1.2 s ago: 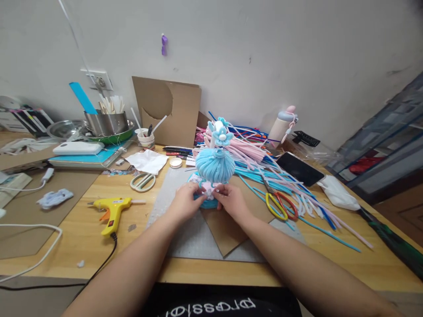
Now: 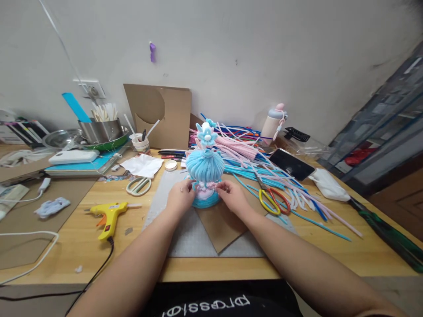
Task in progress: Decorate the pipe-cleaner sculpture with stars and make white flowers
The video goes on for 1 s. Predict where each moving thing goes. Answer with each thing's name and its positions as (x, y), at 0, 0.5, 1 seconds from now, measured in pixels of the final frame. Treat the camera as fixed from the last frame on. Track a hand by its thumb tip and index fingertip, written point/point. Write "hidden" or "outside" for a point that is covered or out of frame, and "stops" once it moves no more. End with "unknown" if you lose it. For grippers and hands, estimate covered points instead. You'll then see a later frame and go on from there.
left hand: (195, 186)/(196, 184) (201, 190)/(200, 188) (203, 192)/(201, 189)

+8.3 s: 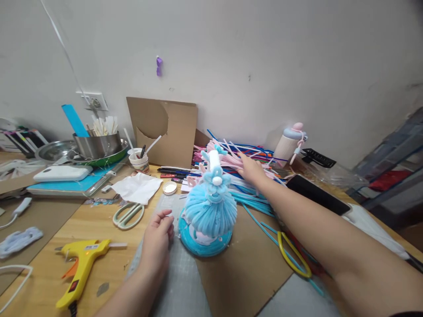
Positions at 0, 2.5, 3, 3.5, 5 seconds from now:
white pipe cleaner: hidden hidden (270, 150) (284, 247) (336, 300)
white pipe cleaner: hidden hidden (272, 152) (285, 257) (228, 279)
right hand: (236, 170)/(236, 154) (245, 176)/(245, 175) (267, 137)/(267, 139) (283, 197)/(285, 195) (316, 284)/(312, 293)

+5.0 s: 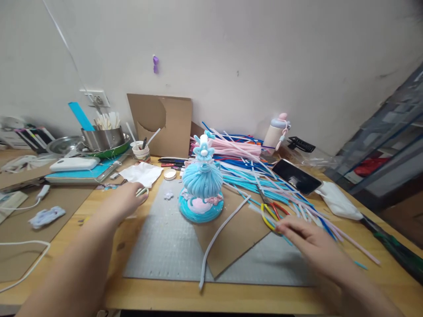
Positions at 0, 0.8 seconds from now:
white pipe cleaner: (291, 236) (362, 215)
white pipe cleaner: (217, 233) (228, 224)
right hand: (278, 228)/(276, 236) (353, 213)/(352, 217)

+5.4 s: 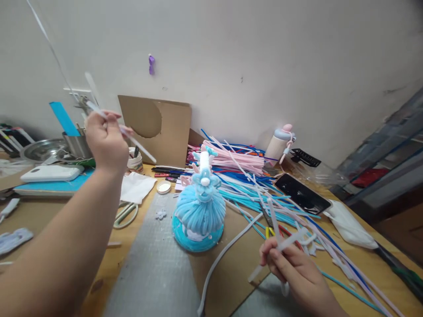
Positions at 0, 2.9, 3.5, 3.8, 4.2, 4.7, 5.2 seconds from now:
white pipe cleaner: (291, 241) hidden outside (222, 291) outside (210, 308) outside
bunch of translucent glue sticks: (109, 122) (182, 276) (225, 302) (212, 298) (215, 290) (200, 273) (215, 288)
left hand: (105, 121)/(113, 121) (190, 306)/(194, 303) outside/(229, 314) (216, 313)/(228, 298) outside/(224, 314) (202, 302)/(209, 292) (215, 310)/outside

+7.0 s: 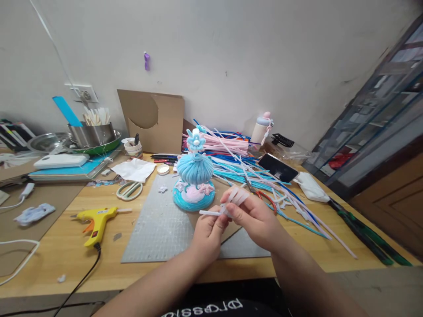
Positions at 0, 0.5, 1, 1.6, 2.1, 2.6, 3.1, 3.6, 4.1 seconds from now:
white pipe cleaner: (219, 213) (219, 216) (210, 210) (215, 248) (214, 242) (212, 254) (208, 244) (207, 239) (207, 248)
bunch of translucent glue sticks: (231, 202) (231, 204) (216, 200) (235, 249) (221, 236) (228, 252) (213, 244) (212, 233) (212, 246)
left hand: (227, 214)/(233, 225) (226, 214)/(235, 224) (216, 209)/(220, 221) (225, 249)/(220, 276) (217, 241)/(210, 258) (217, 255)/(209, 278) (210, 248)/(204, 263) (207, 234)/(203, 253) (208, 250)/(200, 267)
right hand: (226, 203)/(222, 207) (225, 206)/(223, 211) (220, 216)/(220, 218) (224, 259)/(228, 259) (224, 255)/(226, 265) (218, 264)/(219, 273) (217, 250)/(219, 258) (215, 249)/(209, 256) (217, 244)/(217, 250)

